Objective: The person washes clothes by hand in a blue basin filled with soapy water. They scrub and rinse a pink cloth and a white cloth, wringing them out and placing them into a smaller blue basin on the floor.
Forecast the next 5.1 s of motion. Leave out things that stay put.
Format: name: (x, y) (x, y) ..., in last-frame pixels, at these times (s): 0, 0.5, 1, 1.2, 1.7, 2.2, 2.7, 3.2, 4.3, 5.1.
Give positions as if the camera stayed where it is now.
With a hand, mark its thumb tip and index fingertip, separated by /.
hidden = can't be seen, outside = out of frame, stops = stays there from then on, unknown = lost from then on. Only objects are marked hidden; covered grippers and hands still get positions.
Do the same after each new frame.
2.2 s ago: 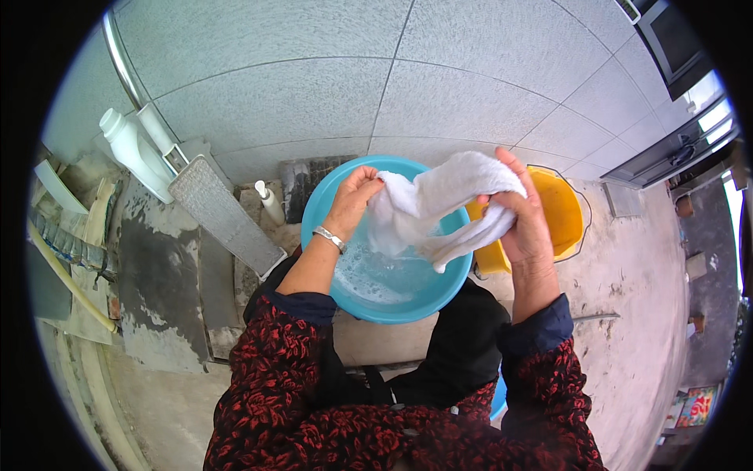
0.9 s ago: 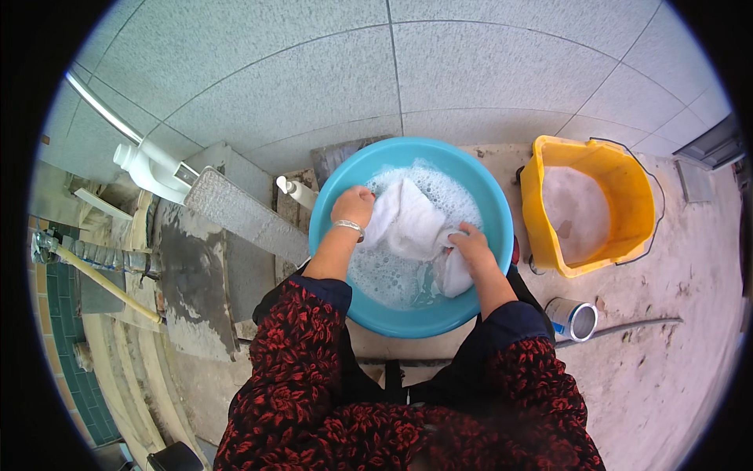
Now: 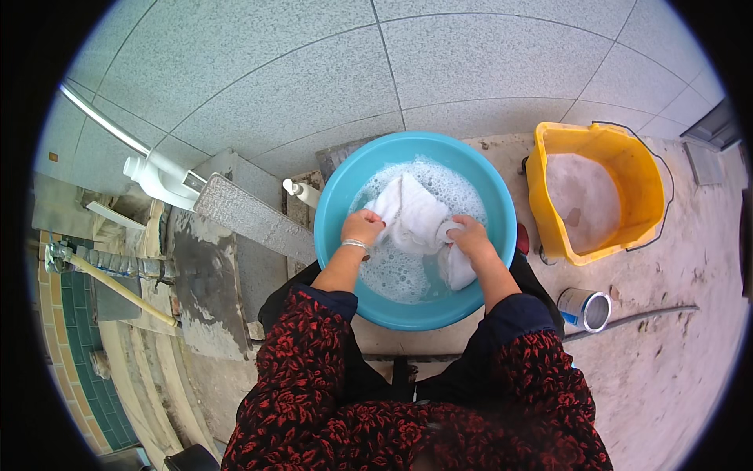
left hand: (382, 224)/(377, 223) (375, 224)/(376, 222) (370, 218)/(369, 217) (358, 211)/(357, 210) (295, 199)/(297, 198) (283, 201)/(290, 203) (284, 196)/(288, 187) (286, 195)/(289, 183) (286, 196)/(287, 183) (277, 194)/(278, 184)
right hand: (449, 232)/(452, 218) (450, 233)/(451, 219) (448, 233)/(450, 219) (447, 232)/(449, 218) (447, 234)/(448, 219) (447, 234)/(448, 219) (444, 237)/(445, 222) (443, 242)/(442, 225) (438, 244)/(436, 227) (436, 244)/(434, 227)

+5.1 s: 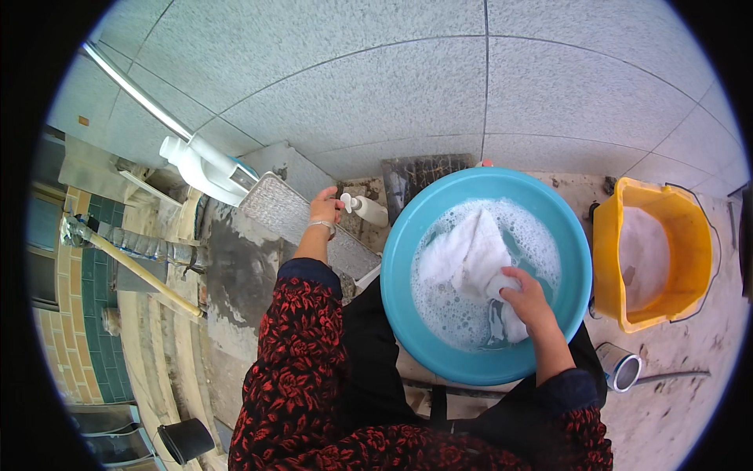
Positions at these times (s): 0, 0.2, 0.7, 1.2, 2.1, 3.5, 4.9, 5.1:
white towel: (480, 257) (479, 257) (478, 257) (480, 254) (503, 279) stops
left hand: (335, 200)/(337, 189) (341, 195)/(346, 184) (379, 195)/(359, 185) (326, 181)/(420, 185) (465, 209)/(522, 248) (486, 231)/(511, 238) (481, 231)/(495, 235) (485, 235)/(498, 237)
right hand: (503, 292)/(503, 271) (503, 290)/(503, 270) (501, 291)/(501, 271) (501, 287)/(502, 267) (553, 243)/(526, 249) (619, 316)/(615, 315) (559, 327)/(559, 330) (565, 329)/(557, 329)

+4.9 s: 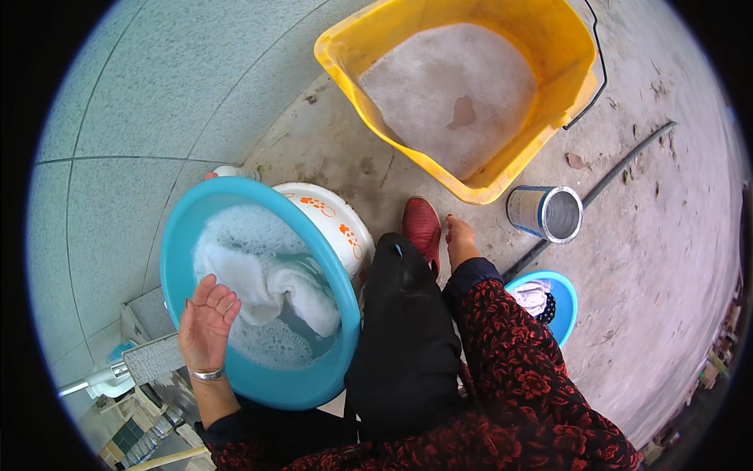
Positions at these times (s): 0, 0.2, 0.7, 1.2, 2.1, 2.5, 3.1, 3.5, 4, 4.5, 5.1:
white towel: (268, 286) (268, 286) (268, 286) (268, 286) (268, 286) (253, 281) (229, 298) (154, 328) (245, 280) (276, 263) (260, 306)
left hand: (186, 300)/(211, 277) (187, 303)/(211, 277) (191, 305)/(213, 281) (183, 315)/(201, 289) (178, 333)/(190, 311) (221, 265)/(213, 258) (201, 307)/(204, 279) (117, 435)/(99, 387) (227, 303)/(216, 286) (238, 272)/(210, 274) (313, 348)/(285, 332)
right hand: (448, 214)/(450, 218) (455, 212)/(448, 218) (489, 220)/(468, 220) (510, 228)/(481, 223) (368, 266)/(344, 351) (282, 283)/(284, 241) (312, 305)/(284, 242) (262, 292)/(243, 238) (280, 265)/(278, 245) (303, 237)/(326, 201) (265, 244)/(257, 273)

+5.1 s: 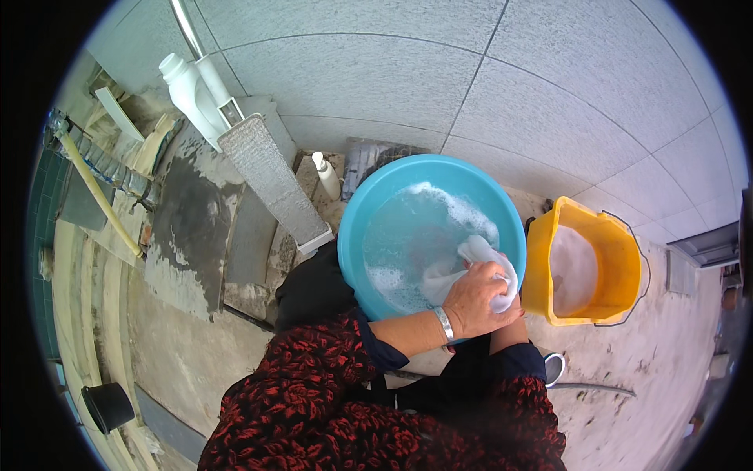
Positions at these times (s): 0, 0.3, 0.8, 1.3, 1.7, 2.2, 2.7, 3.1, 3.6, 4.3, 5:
white towel: (473, 261) (461, 254) (456, 251) (468, 278) (456, 261) (452, 245) (490, 271) (456, 260) (456, 247) (466, 257) (451, 253)
left hand: (508, 305)/(506, 286) (503, 286)/(506, 271) (426, 212)/(416, 196) (476, 266)/(480, 253) (508, 298)/(503, 293) (427, 212)/(408, 199) (489, 277)/(492, 262) (512, 284)/(505, 277) (426, 229)/(412, 200) (512, 290)/(502, 281) (426, 242)/(425, 217)
right hand: (505, 245)/(478, 247) (482, 246)/(463, 237) (497, 246)/(489, 243) (498, 246)/(472, 247) (500, 250)/(476, 244) (489, 244)/(490, 240) (506, 249)/(476, 249) (486, 251)/(461, 246) (494, 247)/(493, 247) (492, 251)/(469, 244) (492, 254)/(486, 256)

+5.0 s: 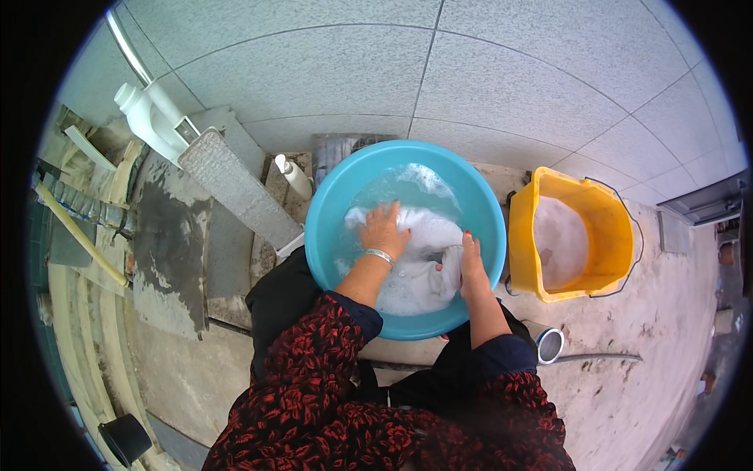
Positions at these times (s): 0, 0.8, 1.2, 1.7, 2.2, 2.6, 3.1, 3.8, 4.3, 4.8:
white towel: (426, 239) (428, 226) (445, 224) (428, 220) (410, 212) (406, 235) (413, 230) (417, 233) (439, 207) (399, 246)
left hand: (399, 231)/(394, 206) (408, 189)/(397, 205) (393, 198)/(390, 211) (377, 174)/(386, 180) (338, 157)/(346, 163) (360, 176)/(364, 175) (375, 264)/(373, 243) (367, 237)/(369, 238) (349, 158)/(353, 153) (344, 261)/(349, 267)
right hand: (469, 235)/(464, 237) (472, 222)/(468, 215) (496, 225)/(490, 212) (491, 218)/(478, 213) (476, 235)/(480, 218) (458, 252)/(468, 234) (457, 253)/(465, 237) (464, 250)/(468, 234) (526, 230)/(524, 212) (454, 270)/(444, 257)

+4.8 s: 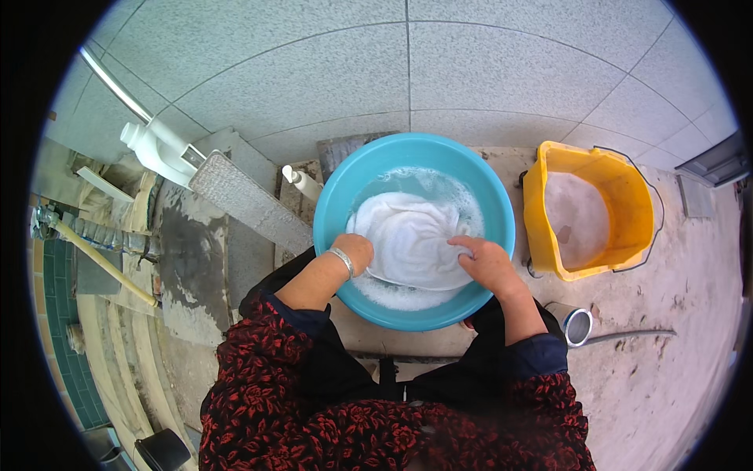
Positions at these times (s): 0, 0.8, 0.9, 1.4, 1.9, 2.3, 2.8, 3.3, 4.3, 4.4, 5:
white towel: (409, 239) (417, 239) (418, 239) (414, 250) (424, 186) (425, 232) (430, 222) (454, 232) (441, 231) (460, 229) (411, 219)
left hand: (359, 259)/(365, 265) (386, 257)/(386, 245) (393, 248)/(396, 228) (394, 298)/(397, 292) (366, 182)/(371, 170) (395, 240)/(392, 223) (411, 228)/(400, 206) (502, 275)/(486, 265) (429, 225)/(426, 212) (473, 249)/(467, 237) (353, 186)/(372, 192)
right hand: (464, 256)/(454, 244) (464, 257)/(455, 244) (463, 257)/(454, 244) (463, 258)/(454, 244) (500, 200)/(501, 181) (468, 232)/(472, 216) (466, 219)/(465, 218) (481, 214)/(455, 221) (471, 211)/(456, 216) (483, 210)/(458, 216) (451, 219)/(441, 214)

